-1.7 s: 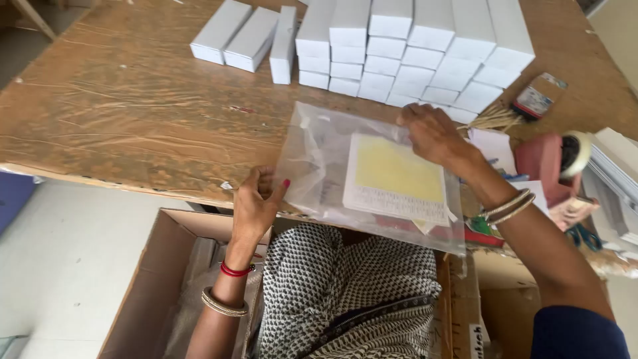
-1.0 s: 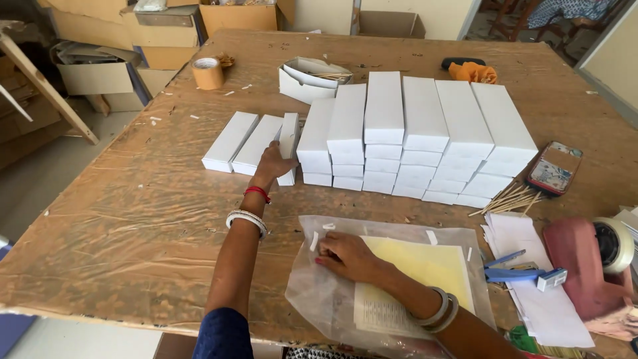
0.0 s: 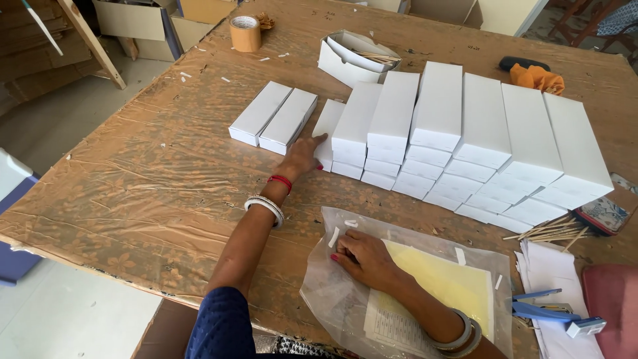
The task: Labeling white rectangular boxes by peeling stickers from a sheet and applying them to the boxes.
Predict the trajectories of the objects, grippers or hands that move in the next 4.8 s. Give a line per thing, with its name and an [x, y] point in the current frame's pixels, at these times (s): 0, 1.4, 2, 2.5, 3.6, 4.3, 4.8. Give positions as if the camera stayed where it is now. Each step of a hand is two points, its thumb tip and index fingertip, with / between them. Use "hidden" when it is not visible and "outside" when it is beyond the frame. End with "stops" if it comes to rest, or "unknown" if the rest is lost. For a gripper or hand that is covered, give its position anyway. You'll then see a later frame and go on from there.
white rectangular box: [327, 130] [328, 164] stops
white rectangular box: [288, 120] [295, 96] [327, 114] [330, 124] [331, 151] stops
white rectangular box: [260, 113] [260, 113] [260, 113] [260, 113] [327, 99] [332, 99] [329, 107]
left hand: [319, 168]/[326, 134] [300, 113]/[282, 116] [336, 112]/[320, 122] [323, 120]/[315, 112] [307, 94]/[310, 102] [329, 107]/[322, 87] [315, 106]/[308, 108]

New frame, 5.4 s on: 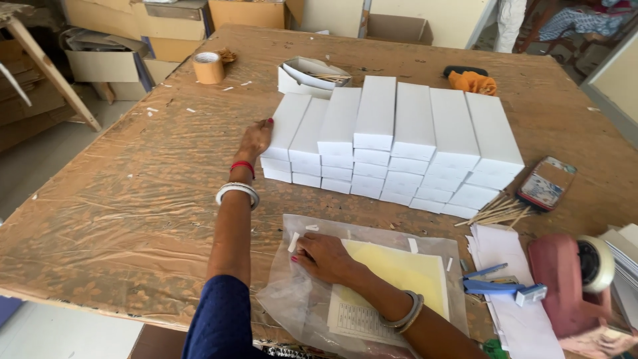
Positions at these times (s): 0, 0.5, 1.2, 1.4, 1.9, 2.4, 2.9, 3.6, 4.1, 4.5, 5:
clear plastic bag: [367, 287] [367, 287] [367, 287] [367, 287] [367, 287] [367, 287] [367, 287] [367, 287] [374, 306] [376, 332] [387, 336]
white rectangular box: [285, 127] [273, 159] stops
white rectangular box: [376, 111] [382, 98] [312, 74] [306, 108] [315, 102] [315, 121] stops
white rectangular box: [414, 120] [414, 120] [414, 120] [414, 120] [414, 120] [424, 101] [315, 51] [292, 114] [283, 124] hidden hidden
yellow sticker sheet: [394, 289] [394, 289] [394, 289] [394, 289] [394, 289] [394, 289] [394, 289] [394, 289] [394, 289] [409, 325] [422, 341]
left hand: [269, 120]/[269, 123] [393, 100]/[362, 105] [322, 84]/[302, 78] [317, 112]/[298, 103] [325, 102]/[317, 104] [436, 113]/[410, 97] [324, 73]/[310, 46] [295, 103]/[287, 101] [287, 142]/[291, 138] [297, 285]/[293, 281] [365, 325]/[345, 275]
right hand: [297, 258]/[306, 255] [299, 248]/[308, 244] [295, 251]/[306, 249] [294, 250]/[304, 248] [296, 245]/[305, 242] [297, 244]/[310, 240] [297, 261]/[307, 258] [302, 263]/[312, 261] [315, 240]/[313, 246] [352, 274]/[354, 268] [431, 272]/[425, 253]

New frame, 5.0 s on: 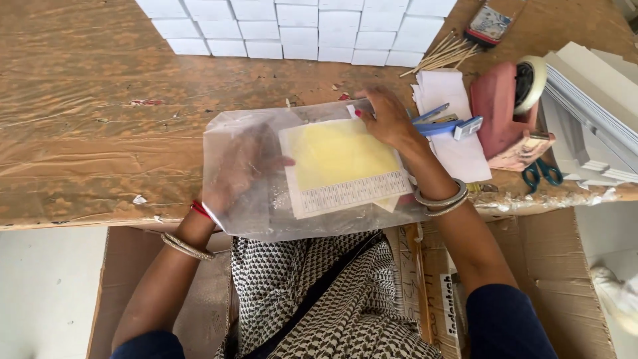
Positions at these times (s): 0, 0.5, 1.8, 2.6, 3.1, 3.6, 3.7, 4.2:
clear plastic bag: [314, 170] [310, 166] [309, 147] [307, 166] stops
yellow sticker sheet: [344, 167] [346, 161] outside [283, 32] [301, 31] [348, 100] [356, 107] [352, 119]
left hand: [293, 164]/[269, 124] [300, 163]/[283, 122] outside outside [307, 35]/[298, 8] [313, 69]/[312, 1] [325, 80]/[335, 39] [332, 81]/[333, 37]
right hand: [360, 116]/[354, 98] [370, 109]/[368, 98] [310, 92]/[304, 86] [336, 44]/[340, 17] [342, 42]/outside [371, 64]/[365, 55] [381, 69]/[381, 50] [346, 65]/[344, 54]

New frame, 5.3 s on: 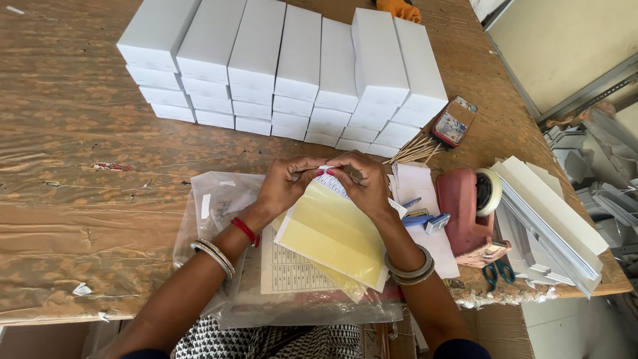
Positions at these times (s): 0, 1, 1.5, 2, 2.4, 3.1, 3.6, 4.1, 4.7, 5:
yellow sticker sheet: [337, 229] [332, 230] [340, 226] [340, 228] [341, 229] [335, 228] [334, 222] [341, 219] [342, 218] [340, 207]
small printed white sticker: [325, 170] [367, 134] [350, 149] [349, 150] [350, 148] [346, 145] stops
blue stapler: [416, 214] [416, 214] [416, 214] [416, 214] [416, 214] [398, 206] [423, 200] stops
left hand: [319, 172]/[328, 161] [320, 163]/[321, 160] [329, 172]/[328, 168] [329, 174]/[329, 171] [329, 175]/[329, 172] [325, 172]/[325, 169] [322, 163]/[325, 161] [332, 173]/[343, 161] [330, 171]/[336, 164] [319, 156]/[324, 156]
right hand: [331, 171]/[331, 163] [378, 139]/[380, 141] [359, 154]/[360, 151] [357, 154]/[358, 152] [357, 153]/[357, 150] [394, 201]/[387, 194] [383, 186]/[378, 163] [342, 177]/[350, 165] [342, 171]/[343, 169] [352, 168]/[352, 165]

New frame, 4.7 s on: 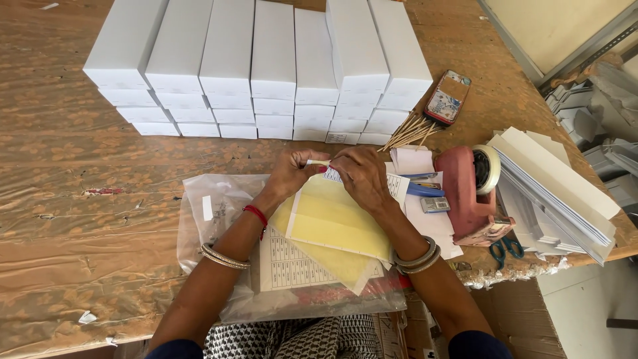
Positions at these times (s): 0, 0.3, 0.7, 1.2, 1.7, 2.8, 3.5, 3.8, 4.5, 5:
yellow sticker sheet: [341, 212] [337, 202] [340, 205] [338, 207] [339, 208] [341, 207] [340, 209] [339, 209] [328, 221] [326, 219]
small printed white sticker: [333, 174] [339, 169] [341, 134] [339, 129] stops
left hand: [323, 167]/[329, 159] [312, 153]/[317, 151] [313, 157]/[314, 147] [313, 158]/[315, 148] [314, 159]/[314, 148] [324, 163]/[323, 168] [323, 168]/[323, 171] [323, 167]/[322, 173] [321, 163]/[320, 172] [318, 162]/[321, 162]
right hand: [335, 166]/[334, 163] [343, 162]/[343, 159] [349, 132]/[352, 131] [349, 129]/[351, 129] [353, 127]/[360, 134] [330, 172]/[328, 159] [326, 172]/[321, 165] [325, 176]/[319, 168] [324, 172]/[322, 165] [329, 169]/[332, 162]

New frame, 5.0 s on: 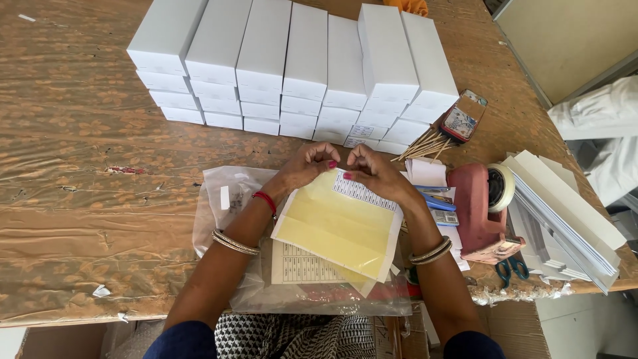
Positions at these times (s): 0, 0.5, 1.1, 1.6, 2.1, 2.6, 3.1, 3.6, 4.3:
yellow sticker sheet: [339, 221] [350, 213] [347, 214] [350, 220] [350, 219] [349, 216] stops
small printed white sticker: hidden hidden hidden [341, 184] [343, 182] [342, 182] [374, 126] [370, 120] [370, 118]
left hand: [337, 165]/[339, 165] [339, 170]/[341, 167] [336, 174]/[337, 177] [337, 176]/[338, 178] [335, 172]/[334, 176] [335, 167]/[331, 175] stops
right hand: [348, 173]/[351, 167] [351, 175]/[348, 168] [344, 179]/[343, 164] [340, 179]/[341, 169] [340, 180]/[339, 173] [346, 176]/[347, 173] [384, 128]/[390, 127] [379, 123]/[383, 123] [378, 118]/[382, 119]

